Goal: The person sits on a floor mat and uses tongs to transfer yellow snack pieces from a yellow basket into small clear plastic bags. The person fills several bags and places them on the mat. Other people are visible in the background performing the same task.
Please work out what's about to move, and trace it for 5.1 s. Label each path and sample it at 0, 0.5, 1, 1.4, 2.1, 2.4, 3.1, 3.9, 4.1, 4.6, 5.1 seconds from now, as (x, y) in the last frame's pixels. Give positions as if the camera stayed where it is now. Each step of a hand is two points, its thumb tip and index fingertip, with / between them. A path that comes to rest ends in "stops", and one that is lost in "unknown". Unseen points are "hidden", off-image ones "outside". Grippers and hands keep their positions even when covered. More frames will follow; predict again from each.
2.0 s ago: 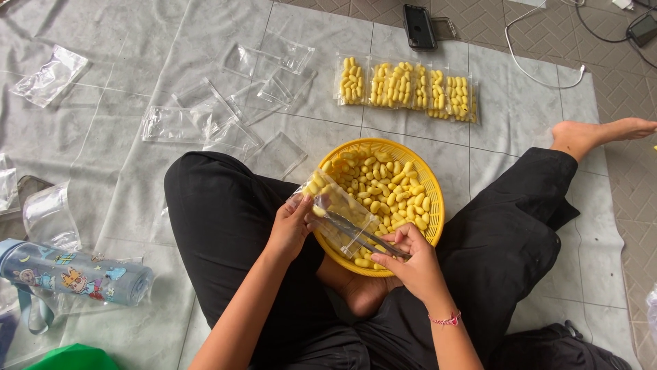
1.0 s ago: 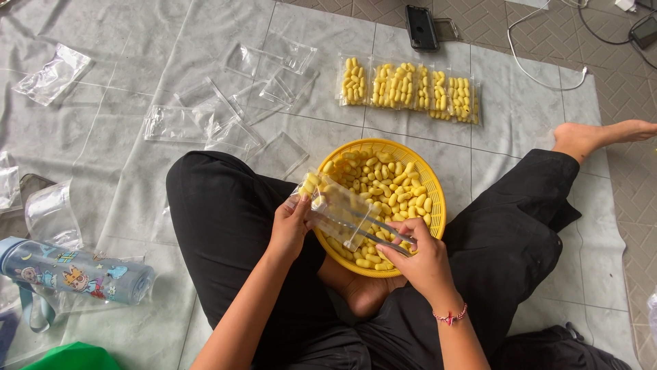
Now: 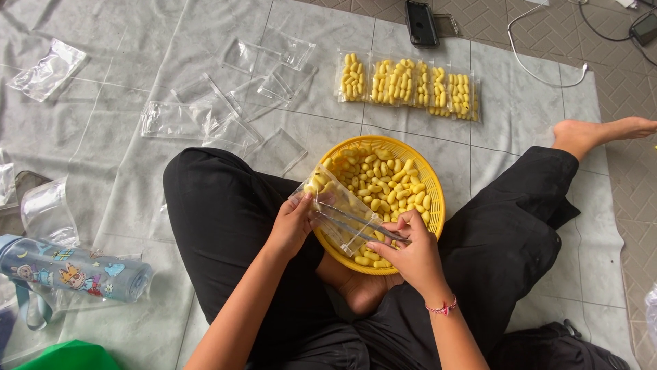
metal tongs: (363, 224) (365, 226) (362, 222) (360, 224) (355, 224) (354, 224) (346, 226) (403, 249) (422, 202) (348, 203) (364, 199)
clear plastic bag with a few yellow snacks: (337, 208) (334, 206) (332, 205) (333, 207) (330, 206) (330, 206) (332, 207) (334, 203) (349, 235) (355, 270) (351, 275)
left hand: (312, 190)/(323, 190) (313, 191)/(321, 186) (310, 191)/(318, 185) (312, 191)/(321, 186) (316, 187)/(321, 194) (314, 194)/(320, 202) (312, 190)/(328, 192) (314, 195)/(327, 198) (342, 213)/(351, 224) (364, 245)/(357, 263) (363, 244)/(355, 265)
right hand: (369, 245)/(398, 232) (369, 247)/(397, 234) (362, 246)/(393, 234) (365, 246)/(394, 233) (362, 244)/(392, 230) (356, 243)/(388, 224) (355, 242)/(376, 226) (415, 276)/(408, 248) (410, 244)/(412, 220) (350, 238)/(353, 214) (355, 241)/(364, 215)

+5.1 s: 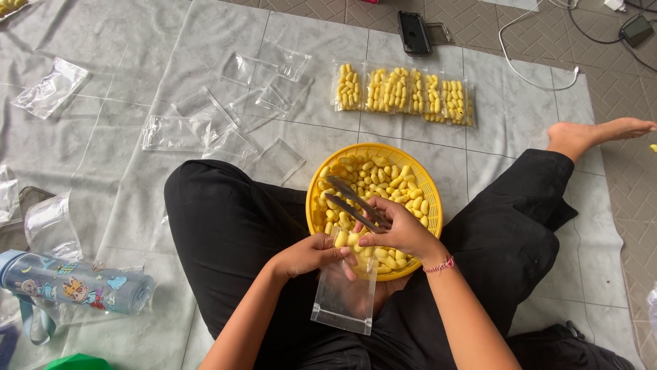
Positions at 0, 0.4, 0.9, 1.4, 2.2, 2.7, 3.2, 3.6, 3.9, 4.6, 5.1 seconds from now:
metal tongs: (358, 205) (367, 200) (380, 202) (388, 199) (384, 193) (399, 212) (413, 194) (407, 215) (411, 220) (406, 223) (408, 201)
clear plastic bag with a few yellow snacks: (347, 280) (346, 290) (352, 277) (355, 263) (353, 248) (313, 194) stops
left hand: (359, 249)/(352, 269) (357, 261)/(357, 279) (356, 252)/(353, 271) (360, 236)/(353, 257) (340, 218)/(339, 236) (284, 191)/(301, 192) stops
right hand: (351, 246)/(359, 220) (353, 252)/(363, 230) (354, 249)/(371, 229) (349, 235)/(369, 222) (359, 222)/(377, 214) (403, 234)/(413, 210) (419, 216)/(424, 191) (419, 227)/(417, 208) (417, 237)/(420, 216) (417, 244)/(417, 217) (414, 222)/(419, 197)

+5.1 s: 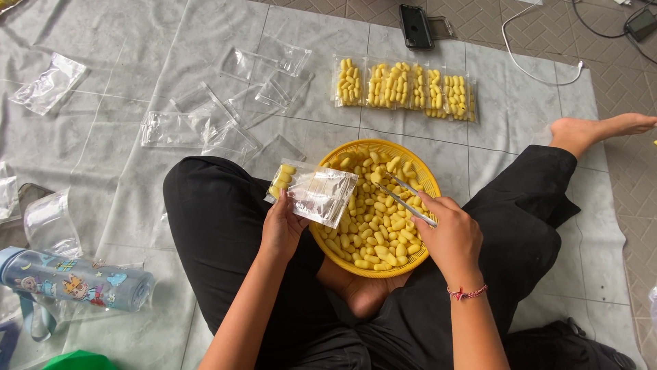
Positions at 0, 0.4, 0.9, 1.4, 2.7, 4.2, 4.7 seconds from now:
metal tongs: (409, 199) (385, 188) (387, 197) (407, 230) (377, 244) (363, 234) (391, 221)
clear plastic bag with a few yellow snacks: (312, 192) (314, 192) (313, 191) (312, 189) (299, 198) (291, 198) (311, 209)
yellow snack piece: hidden hidden hidden (360, 192) (343, 208) hidden hidden
left hand: (282, 190)/(298, 190) (283, 190)/(300, 190) (282, 189)/(299, 190) (283, 189)/(297, 184) (278, 188)/(293, 190) (289, 186)/(291, 193) (303, 195)/(303, 192)
right hand: (415, 221)/(419, 195) (389, 205)/(391, 183) (394, 217)/(394, 194) (406, 254)/(411, 227) (377, 268)/(383, 242) (371, 251)/(370, 226) (396, 248)/(401, 232)

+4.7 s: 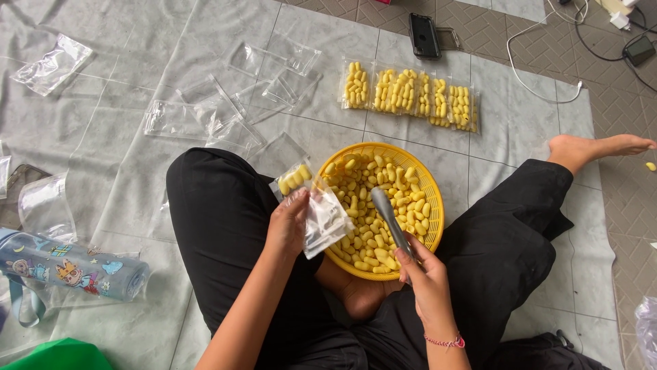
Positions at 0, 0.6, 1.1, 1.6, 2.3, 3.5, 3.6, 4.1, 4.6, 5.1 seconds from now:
metal tongs: (393, 225) (388, 220) (378, 207) (387, 216) (400, 274) (376, 264) (375, 264) (378, 252) (379, 253) (396, 183)
clear plastic bag with a few yellow snacks: (313, 209) (340, 237) (292, 202) (293, 202) (321, 216) (337, 240) (337, 239) (338, 226) (340, 227) (291, 186)
yellow snack piece: hidden hidden hidden (357, 182) (358, 235) (330, 222) (332, 222) (333, 206) (333, 206) (282, 165)
left hand: (306, 194)/(306, 191) (353, 250)/(356, 242) (302, 199)/(298, 210) (305, 196)/(298, 210) (333, 214)/(325, 228) (331, 226)/(330, 216) (330, 227)/(330, 218) (334, 215)/(337, 208) (336, 213)/(337, 206) (289, 167)/(289, 172)
right hand: (397, 252)/(402, 236) (377, 254)/(384, 243) (378, 231)/(392, 209) (389, 236)/(394, 220) (405, 297)/(411, 265) (377, 284)/(392, 265) (377, 283)/(390, 267) (380, 272)/(394, 258) (383, 273)/(397, 258) (400, 200)/(411, 188)

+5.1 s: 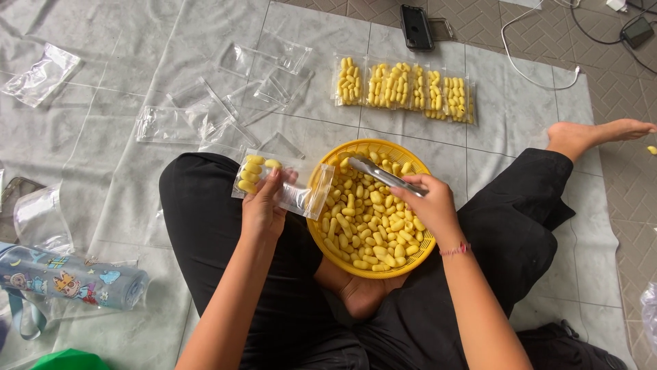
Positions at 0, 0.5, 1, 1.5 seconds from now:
metal tongs: (387, 177) (393, 215) (374, 232) (360, 227)
clear plastic bag with a few yellow snacks: (282, 184) (285, 186) (306, 201) (317, 211)
yellow snack piece: (272, 163) (272, 168) (296, 180) (307, 189)
yellow snack piece: (346, 162) (349, 182) (324, 207) (312, 204)
left hand: (278, 166)/(280, 170) (277, 171)/(275, 176) (300, 187)/(301, 183) (312, 197)/(312, 196)
right hand: (392, 194)/(403, 181) (401, 234)/(406, 222) (383, 253)/(395, 232) (366, 246)/(378, 232)

